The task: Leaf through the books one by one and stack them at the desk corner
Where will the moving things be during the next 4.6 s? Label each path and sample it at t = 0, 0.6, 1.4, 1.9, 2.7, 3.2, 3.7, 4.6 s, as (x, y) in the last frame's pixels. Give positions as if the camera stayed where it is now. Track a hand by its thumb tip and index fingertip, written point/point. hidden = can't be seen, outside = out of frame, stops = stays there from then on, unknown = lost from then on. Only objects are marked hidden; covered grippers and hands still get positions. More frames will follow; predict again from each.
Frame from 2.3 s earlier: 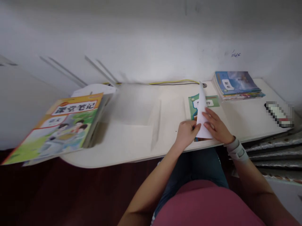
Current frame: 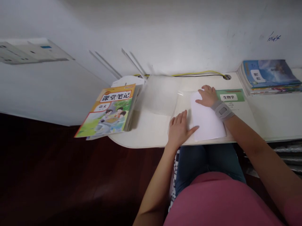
green biology textbook: (221, 114) (219, 113) (219, 113) (217, 114) (216, 116) (215, 115) (216, 114) (214, 114)
left hand: (198, 127)/(186, 111) (196, 127)/(189, 115) (191, 124)/(186, 114) (168, 126)/(173, 123) (172, 146)/(186, 141) (174, 131)/(174, 128) (215, 126)/(211, 113) (215, 128)/(214, 116)
right hand: (196, 100)/(199, 93) (211, 142)/(204, 133) (210, 123)/(207, 111) (207, 127)/(205, 116) (207, 127)/(205, 117) (207, 128)/(205, 117) (213, 111)/(211, 102) (204, 101)/(202, 92)

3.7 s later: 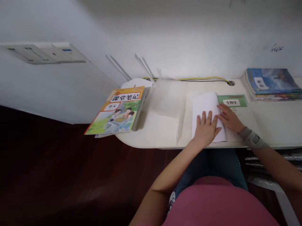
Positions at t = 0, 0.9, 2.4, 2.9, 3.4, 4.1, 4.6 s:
green biology textbook: (221, 118) (218, 118) (218, 118) (218, 119) (217, 118) (217, 119) (236, 126)
clear plastic book cover: (213, 119) (213, 119) (213, 119) (213, 120) (212, 119) (213, 119) (234, 124)
left hand: (220, 130)/(216, 117) (219, 131)/(218, 120) (187, 123)/(179, 115) (182, 122)/(178, 115) (181, 123)/(180, 117) (173, 124)/(170, 116) (222, 121)/(212, 97)
right hand: (218, 115)/(215, 106) (208, 105)/(207, 97) (207, 127)/(209, 111) (210, 132)/(207, 118) (203, 107)/(209, 99) (204, 149)/(201, 130) unknown

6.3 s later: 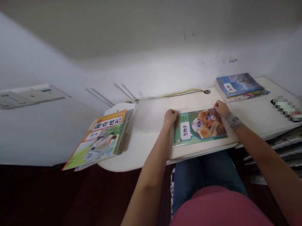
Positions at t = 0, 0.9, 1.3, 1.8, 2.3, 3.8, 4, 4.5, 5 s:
left hand: (177, 112)/(175, 114) (197, 115)/(191, 110) (196, 117)/(192, 111) (207, 123)/(203, 115) (188, 117)/(184, 114) (177, 113)/(177, 110) (176, 114)/(176, 113) (176, 111)/(175, 113) (187, 112)/(186, 109)
right hand: (216, 106)/(215, 106) (215, 103)/(213, 100) (197, 112)/(196, 108) (210, 113)/(209, 107) unknown

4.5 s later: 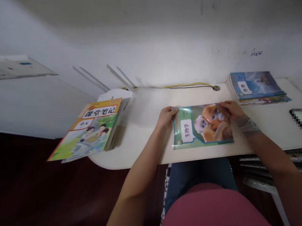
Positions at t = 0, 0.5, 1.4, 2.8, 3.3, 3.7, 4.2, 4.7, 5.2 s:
green biology textbook: (202, 126) (203, 126) (202, 126) (235, 97) (253, 82) (254, 83) (256, 85) stops
clear plastic book cover: (202, 126) (203, 126) (202, 126) (235, 97) (253, 82) (254, 83) (256, 85) stops
clear plastic book cover: hidden hidden hidden hidden hidden hidden (148, 108) (144, 113) (143, 115)
left hand: (180, 109)/(177, 111) (191, 112)/(190, 107) (186, 113)/(186, 110) (204, 99)/(205, 99) (234, 82)/(236, 81) unknown
right hand: (218, 103)/(220, 107) (219, 106)/(219, 105) (215, 116)/(215, 107) unknown

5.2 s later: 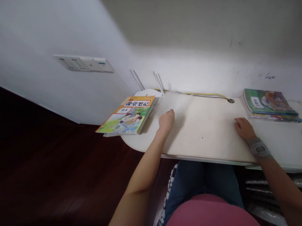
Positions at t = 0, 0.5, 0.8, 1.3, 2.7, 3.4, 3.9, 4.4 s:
yellow class-notes book: (128, 115) (128, 115) (128, 115) (128, 115) (127, 110) (217, 132) (206, 130) (197, 127)
clear plastic book cover: (174, 110) (220, 102) (214, 120) (217, 128) (218, 130) stops
left hand: (172, 116)/(173, 113) (209, 129)/(214, 119) (178, 132)/(180, 125) (194, 133)/(194, 126) (129, 115)/(128, 114) (206, 129)/(205, 127) (193, 129)/(192, 127) (184, 128)/(184, 126)

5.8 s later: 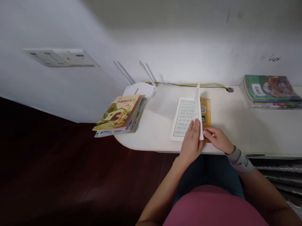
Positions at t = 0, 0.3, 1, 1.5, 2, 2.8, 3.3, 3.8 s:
yellow class-notes book: (193, 118) (193, 118) (200, 119) (202, 119) (205, 120) stops
clear plastic book cover: (216, 122) (216, 122) (216, 122) (220, 121) (221, 120) stops
left hand: (202, 138)/(199, 121) (201, 142)/(190, 122) (224, 134)/(225, 123) (233, 135)/(230, 126) (240, 137)/(239, 127) (241, 141)/(239, 131) (233, 127)/(234, 126) (232, 109)/(235, 105)
right hand: (202, 132)/(201, 137) (196, 129)/(202, 136) (234, 129)/(236, 122) (240, 131)/(240, 122) (243, 130)/(243, 121) (247, 131)/(245, 124) (238, 135)/(244, 124) (238, 136)/(243, 124)

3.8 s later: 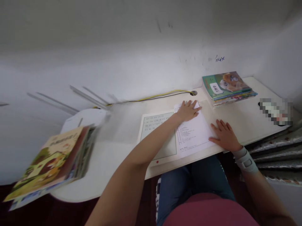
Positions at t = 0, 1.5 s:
left hand: (198, 114)/(201, 108) (196, 120)/(194, 110)

